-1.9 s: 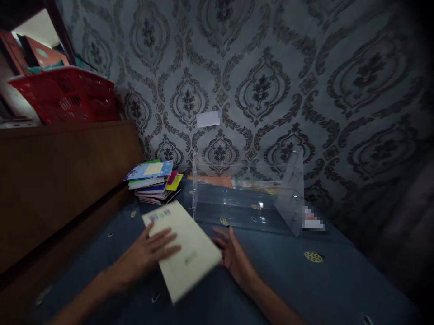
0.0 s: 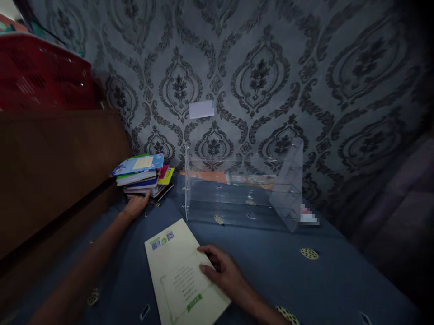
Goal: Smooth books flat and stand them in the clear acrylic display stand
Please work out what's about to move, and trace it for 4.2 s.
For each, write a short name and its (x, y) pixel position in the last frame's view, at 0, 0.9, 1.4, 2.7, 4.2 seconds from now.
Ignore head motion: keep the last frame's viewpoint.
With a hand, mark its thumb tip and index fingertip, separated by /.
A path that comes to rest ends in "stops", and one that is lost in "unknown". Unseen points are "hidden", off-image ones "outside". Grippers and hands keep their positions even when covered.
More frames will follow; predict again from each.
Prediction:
cream and green illustrated book: (184, 276) (196, 242) (202, 283) (241, 294) (242, 296)
right hand: (199, 266)/(197, 253) (202, 280)/(204, 256) (221, 271)/(216, 257) (220, 256)/(207, 242) (260, 236)/(248, 226)

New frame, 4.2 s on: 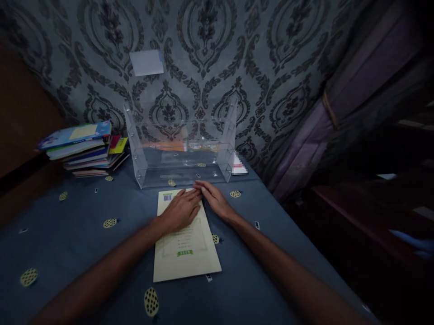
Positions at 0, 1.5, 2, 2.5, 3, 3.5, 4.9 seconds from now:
cream and green illustrated book: (184, 233) (184, 232) (182, 231) (182, 230) (181, 230) (182, 230) (176, 239)
left hand: (199, 206)/(207, 197) (191, 206)/(196, 196) (190, 206)/(195, 197) (181, 201)/(187, 193) (188, 208)/(200, 200) (193, 231)/(207, 224) (199, 259)/(208, 245)
right hand: (201, 187)/(193, 181) (198, 197)/(190, 189) (199, 197)/(191, 188) (200, 198)/(191, 185) (201, 197)/(193, 185) (202, 198)/(192, 187) (205, 229)/(194, 220)

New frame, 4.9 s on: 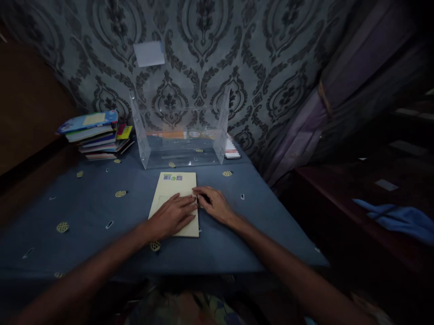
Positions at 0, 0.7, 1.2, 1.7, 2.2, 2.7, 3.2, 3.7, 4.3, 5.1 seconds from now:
cream and green illustrated book: (175, 202) (173, 203) (173, 203) (173, 201) (176, 201) (164, 187) stops
left hand: (193, 215)/(201, 207) (185, 237)/(197, 221) (188, 238)/(196, 224) (189, 230)/(196, 222) (185, 209)/(188, 199) (188, 202)/(182, 192) (188, 195)/(184, 191) stops
right hand: (199, 196)/(190, 190) (203, 221)/(189, 214) (203, 240)/(190, 231) (205, 228)/(193, 223) (201, 222)/(192, 218) (151, 268)/(141, 251) (200, 173)/(194, 174) (206, 174)/(199, 169) (205, 176)/(197, 170) (199, 185)/(194, 182)

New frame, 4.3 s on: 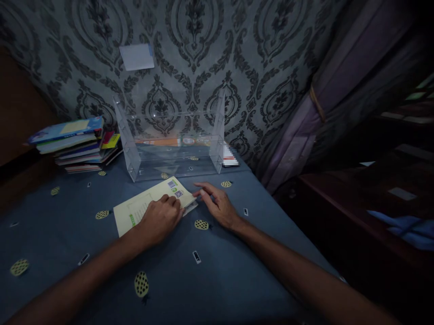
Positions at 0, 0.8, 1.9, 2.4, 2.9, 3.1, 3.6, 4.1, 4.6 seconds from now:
cream and green illustrated book: (155, 207) (153, 206) (165, 223) (163, 222) (162, 222) (162, 223) (173, 221) (172, 219) (168, 220)
left hand: (182, 208)/(177, 209) (183, 212)/(177, 209) (171, 203)/(163, 197) (171, 203)/(162, 198) (170, 204)/(165, 196) (169, 203)/(166, 192) (153, 209)/(145, 203) (165, 207)/(167, 192) (198, 220)/(196, 199)
right hand: (201, 191)/(191, 184) (195, 202)/(188, 198) (189, 195)/(183, 187) (192, 226)/(182, 217) (185, 271)/(181, 262) (184, 266)/(183, 265) (211, 212)/(198, 210) (201, 202)/(185, 197) (201, 195)/(193, 189)

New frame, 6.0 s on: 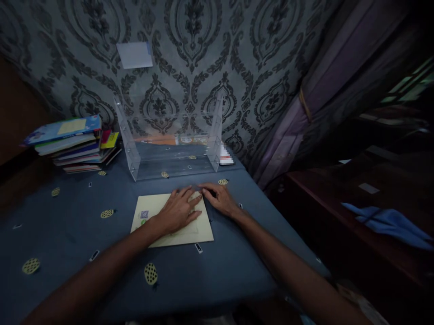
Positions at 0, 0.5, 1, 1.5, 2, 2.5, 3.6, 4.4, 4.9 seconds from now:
cream and green illustrated book: (171, 218) (170, 219) (169, 217) (167, 206) (165, 203) (164, 210) (172, 217) stops
left hand: (199, 211)/(202, 197) (195, 248)/(201, 226) (190, 236)/(189, 224) (172, 198)/(170, 207) (159, 184)/(150, 197) (143, 173)/(146, 182) (151, 194)/(155, 192) stops
right hand: (203, 190)/(195, 187) (203, 191)/(196, 190) (199, 199)/(193, 199) (196, 210)/(194, 204) (198, 206)/(195, 198) (200, 180)/(196, 181) (186, 189)/(181, 185) stops

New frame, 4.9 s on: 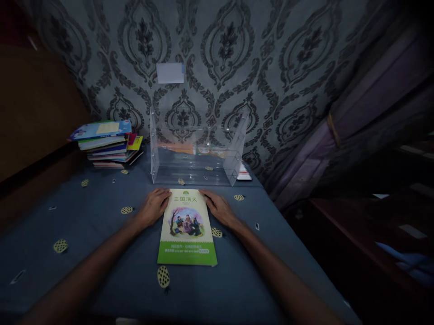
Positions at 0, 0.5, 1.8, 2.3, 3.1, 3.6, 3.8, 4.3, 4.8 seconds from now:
left hand: (168, 198)/(173, 195) (179, 198)/(187, 196) (193, 199)/(206, 197) (192, 202)/(207, 201) (193, 222)/(211, 220) (198, 230)/(212, 229) (197, 230)/(212, 228) (199, 229)/(214, 228) (177, 220)/(189, 217)
right hand: (206, 198)/(198, 191) (206, 197)/(198, 189) (209, 194)/(202, 184) (209, 194)/(202, 185) (209, 195)/(201, 186) (209, 197)/(201, 188) (210, 202)/(202, 194) (213, 225)/(202, 214) (212, 225)/(203, 215)

